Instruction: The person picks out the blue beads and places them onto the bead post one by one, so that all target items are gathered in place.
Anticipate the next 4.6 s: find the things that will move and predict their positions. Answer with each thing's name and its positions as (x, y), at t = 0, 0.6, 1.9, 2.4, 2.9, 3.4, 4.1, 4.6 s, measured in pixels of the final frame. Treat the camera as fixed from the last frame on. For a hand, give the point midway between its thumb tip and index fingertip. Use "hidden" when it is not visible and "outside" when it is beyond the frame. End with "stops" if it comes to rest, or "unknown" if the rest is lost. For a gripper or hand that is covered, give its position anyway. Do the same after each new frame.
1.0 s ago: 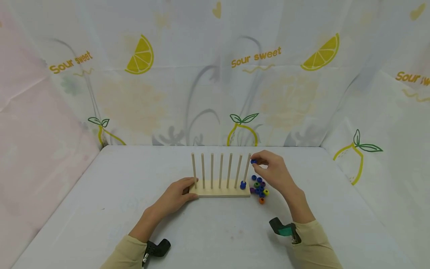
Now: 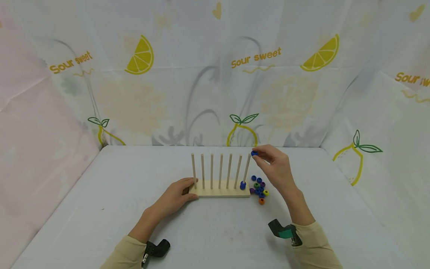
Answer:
blue bead: (254, 153) (253, 152) (250, 154) (249, 156) (248, 159) (247, 161) (246, 167) (245, 170)
right hand: (250, 155) (248, 153) (245, 155) (245, 157) (243, 160) (243, 162) (242, 168) (241, 173)

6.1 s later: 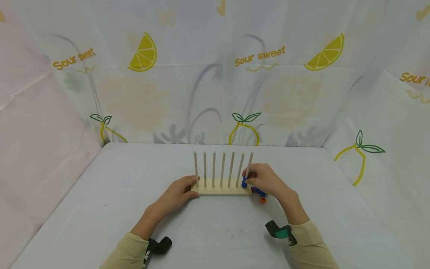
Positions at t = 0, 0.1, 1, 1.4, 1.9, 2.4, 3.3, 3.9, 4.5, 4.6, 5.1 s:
right hand: (241, 181) (241, 181) (241, 182) (241, 182) (244, 181) (246, 177) (255, 174) (256, 178) stops

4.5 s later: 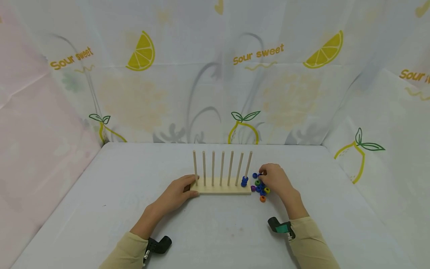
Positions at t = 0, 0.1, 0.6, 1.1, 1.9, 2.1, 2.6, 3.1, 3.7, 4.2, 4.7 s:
blue bead: (261, 175) (261, 174) (261, 174) (261, 174) (260, 172) (259, 171) (257, 169) (255, 166) (254, 163) (254, 160) (254, 157)
right hand: (256, 177) (256, 177) (256, 177) (256, 177) (257, 175) (255, 173) (252, 170) (251, 167) (249, 164) (249, 161) (250, 158)

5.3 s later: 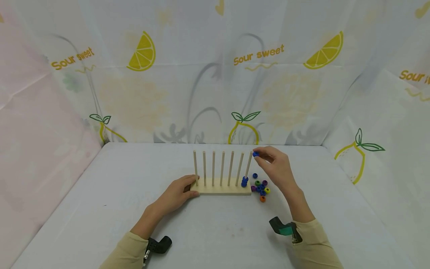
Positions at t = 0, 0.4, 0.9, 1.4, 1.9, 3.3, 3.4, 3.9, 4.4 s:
blue bead: (255, 154) (255, 153) (256, 151) (253, 150) (251, 151) (250, 157) (250, 157) (248, 160) (247, 163)
right hand: (251, 155) (251, 153) (251, 151) (249, 151) (247, 152) (245, 158) (244, 158) (244, 162) (244, 165)

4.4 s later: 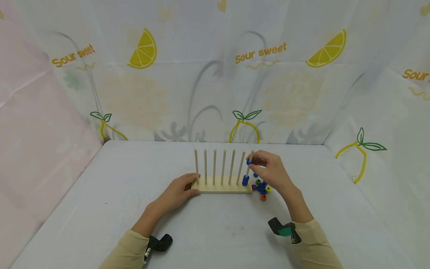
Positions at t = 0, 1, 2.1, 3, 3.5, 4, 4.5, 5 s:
blue bead: (249, 162) (247, 169) (246, 174) stops
right hand: (245, 164) (243, 173) (242, 178) (242, 178) (245, 177) (248, 173) (250, 172) (253, 173)

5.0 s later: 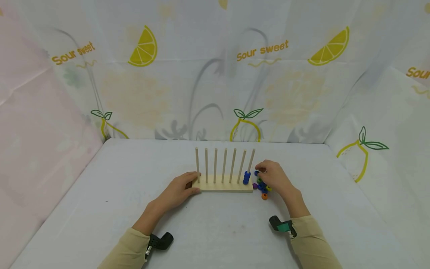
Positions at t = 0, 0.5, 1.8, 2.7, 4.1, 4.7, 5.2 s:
blue bead: (257, 173) (257, 173) (258, 172) (258, 171) (256, 163) (257, 159) (257, 156)
right hand: (254, 172) (253, 174) (254, 173) (254, 172) (251, 164) (252, 161) (252, 157)

